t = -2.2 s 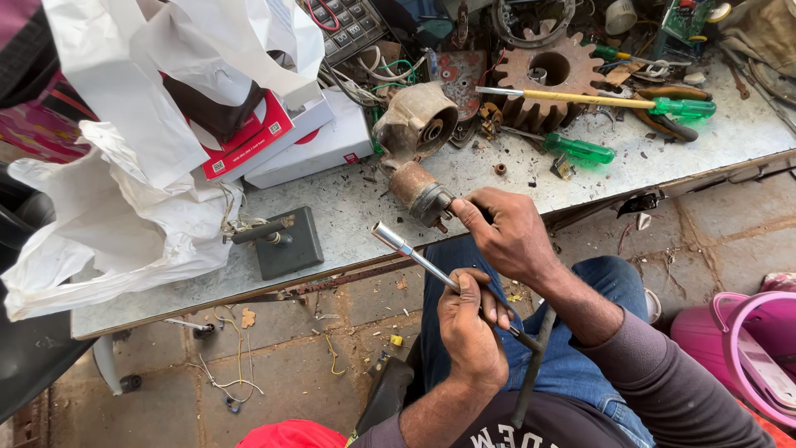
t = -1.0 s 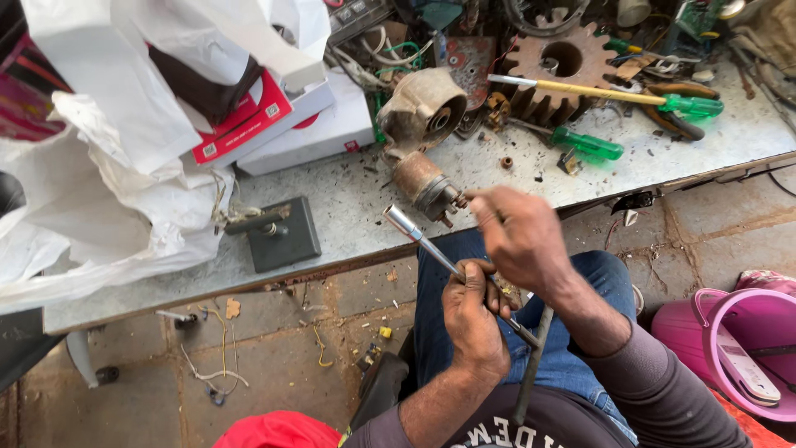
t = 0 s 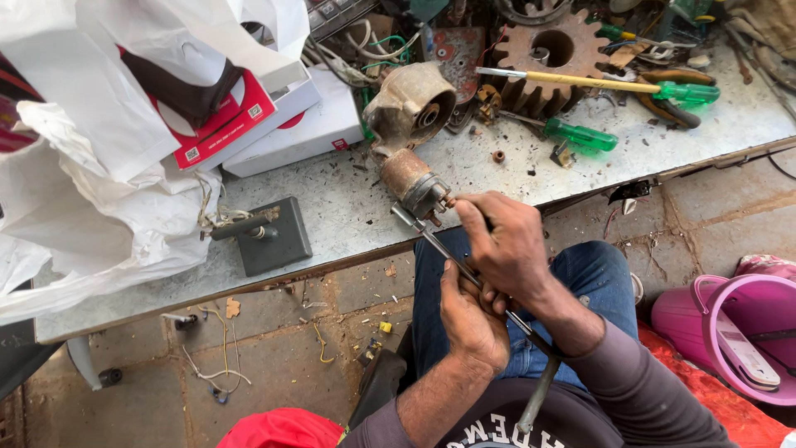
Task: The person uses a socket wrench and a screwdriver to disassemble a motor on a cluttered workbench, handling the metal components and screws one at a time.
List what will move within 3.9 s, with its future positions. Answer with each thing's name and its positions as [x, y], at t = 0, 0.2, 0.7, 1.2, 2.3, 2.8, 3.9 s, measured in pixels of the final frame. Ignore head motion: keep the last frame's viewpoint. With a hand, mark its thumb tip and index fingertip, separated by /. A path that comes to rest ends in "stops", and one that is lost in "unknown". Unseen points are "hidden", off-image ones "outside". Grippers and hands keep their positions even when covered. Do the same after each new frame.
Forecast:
rusty starter motor housing with solenoid: [409, 141] [408, 142] [408, 130] [409, 126] [410, 124] [412, 130] [418, 132]
left hand: [447, 265]/[478, 283] [449, 265]/[480, 276] [462, 258]/[500, 258] [465, 258]/[499, 261] [461, 255]/[492, 260] [459, 259]/[493, 266] [467, 262]/[495, 274]
right hand: [461, 206]/[458, 203] [451, 206]/[455, 205] [458, 188]/[461, 187] [465, 182]/[468, 191] [460, 181]/[462, 180] [463, 184]/[466, 187] [482, 166]/[479, 198]

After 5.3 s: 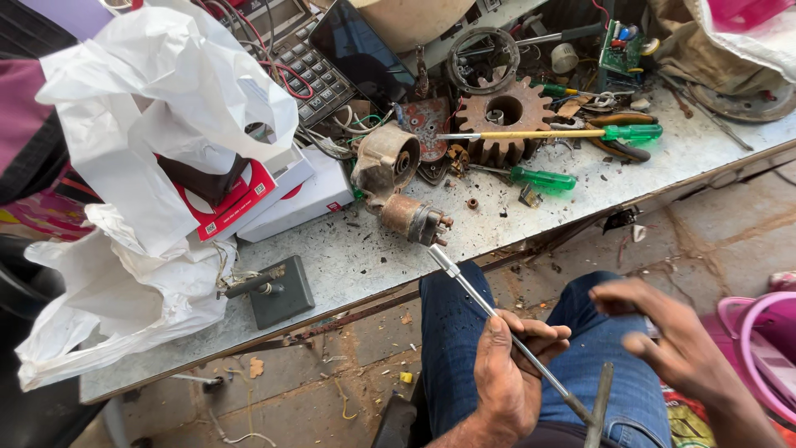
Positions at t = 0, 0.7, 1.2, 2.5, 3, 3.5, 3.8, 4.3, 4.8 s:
T-handle socket wrench with grey grip: [515, 339] [548, 310] [568, 305] [584, 290] [578, 299] [570, 305] [582, 300] [557, 293] [557, 301]
left hand: [494, 320]/[519, 326] [532, 294]/[556, 302] [538, 284]/[567, 288] [491, 255]/[507, 247] [533, 273]/[560, 281] [538, 280]/[565, 284] [556, 284]/[566, 279] [538, 282]/[555, 281] [534, 286]/[548, 284]
right hand: [627, 342]/[603, 295] [657, 389]/[615, 334] [642, 354]/[675, 320] [678, 327]/[785, 268] [669, 369]/[679, 350] [752, 336]/[727, 295] [710, 376]/[742, 354] [648, 411]/[629, 369] [635, 380]/[621, 358]

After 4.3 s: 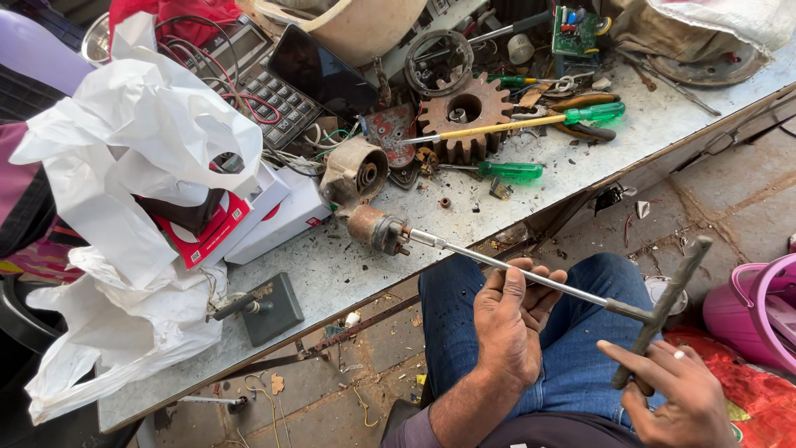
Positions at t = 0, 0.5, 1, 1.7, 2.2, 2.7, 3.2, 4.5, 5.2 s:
T-handle socket wrench with grey grip: [535, 277] [535, 286] [543, 301] [525, 303] [520, 301] [550, 265] [575, 255] [528, 314] [523, 297]
left hand: [511, 269]/[528, 266] [508, 273]/[521, 269] [510, 275]/[519, 259] [487, 271]/[505, 263] [477, 268]/[510, 262] [524, 259]/[546, 243] [534, 265]/[558, 244] [399, 258]/[369, 208] [401, 258]/[380, 212]
right hand: [635, 385]/[612, 346] [620, 356]/[603, 335] [677, 376]/[678, 325] [650, 397]/[638, 335] [620, 417]/[585, 347] [616, 317]/[584, 302] [649, 318]/[633, 293] [596, 344]/[571, 326] [608, 334]/[592, 315]

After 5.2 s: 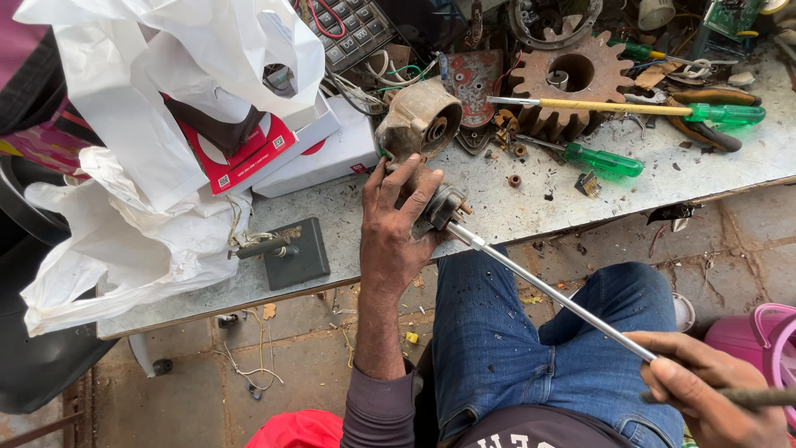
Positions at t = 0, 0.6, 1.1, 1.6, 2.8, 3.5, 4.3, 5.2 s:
T-handle socket wrench with grey grip: [566, 302] [572, 306] [569, 307] [572, 309] [582, 313] [574, 317] [687, 309] [568, 364]
left hand: [448, 233]/[443, 178] [452, 233]/[445, 178] [452, 232]/[447, 177] [454, 231]/[449, 175] [458, 231]/[455, 176] [459, 229]/[450, 176] [443, 220]/[426, 167] unknown
right hand: [658, 366]/[639, 340] [648, 371]/[631, 337] [641, 383]/[633, 341] [645, 373]/[624, 347] [643, 378]/[638, 338] [634, 379]/[624, 340] [747, 393]/[722, 357] [530, 363]/[509, 346]

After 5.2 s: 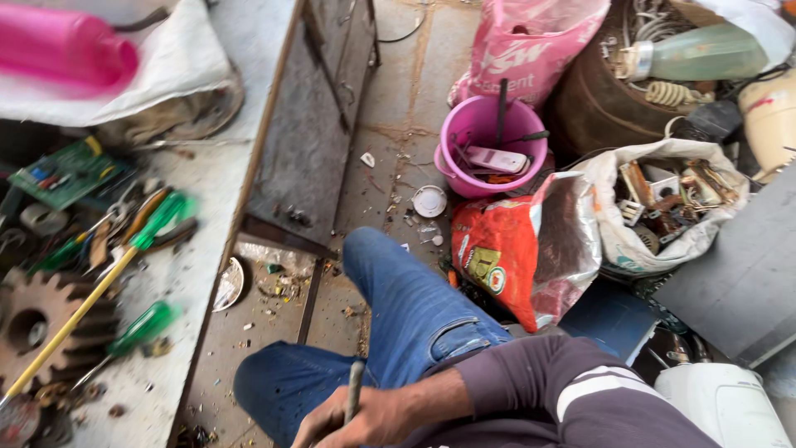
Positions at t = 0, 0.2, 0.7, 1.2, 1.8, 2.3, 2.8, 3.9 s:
T-handle socket wrench with grey grip: [352, 396] [351, 403] outside outside outside outside outside [230, 382]

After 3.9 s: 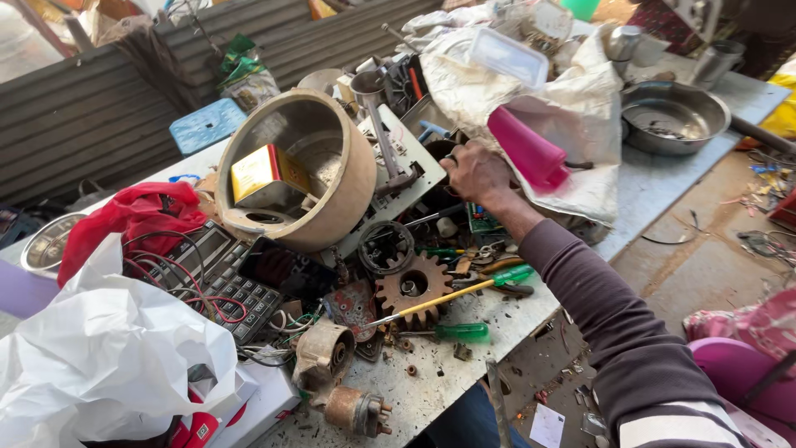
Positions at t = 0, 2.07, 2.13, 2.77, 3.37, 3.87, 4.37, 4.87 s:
T-handle socket wrench with grey grip: [496, 398] [498, 373] [499, 375] [409, 382] [500, 345] [454, 341] [462, 383] [491, 396]
T-handle socket wrench with blue grip: [432, 129] [449, 132] [451, 147] [451, 206] [460, 212] stops
left hand: [408, 446]/[416, 434] [420, 414]/[419, 398] [421, 414]/[419, 398] [448, 383]/[438, 377] [521, 353]/[520, 352] [472, 343]/[470, 340] [482, 381]/[476, 376] [513, 396]/[504, 392]
right hand: [442, 160]/[457, 155] [470, 141]/[473, 141] [474, 162]/[479, 161] [507, 221]/[481, 202] [499, 227]/[482, 215] [648, 443]/[556, 320] [629, 179]/[597, 125] outside/[564, 401]

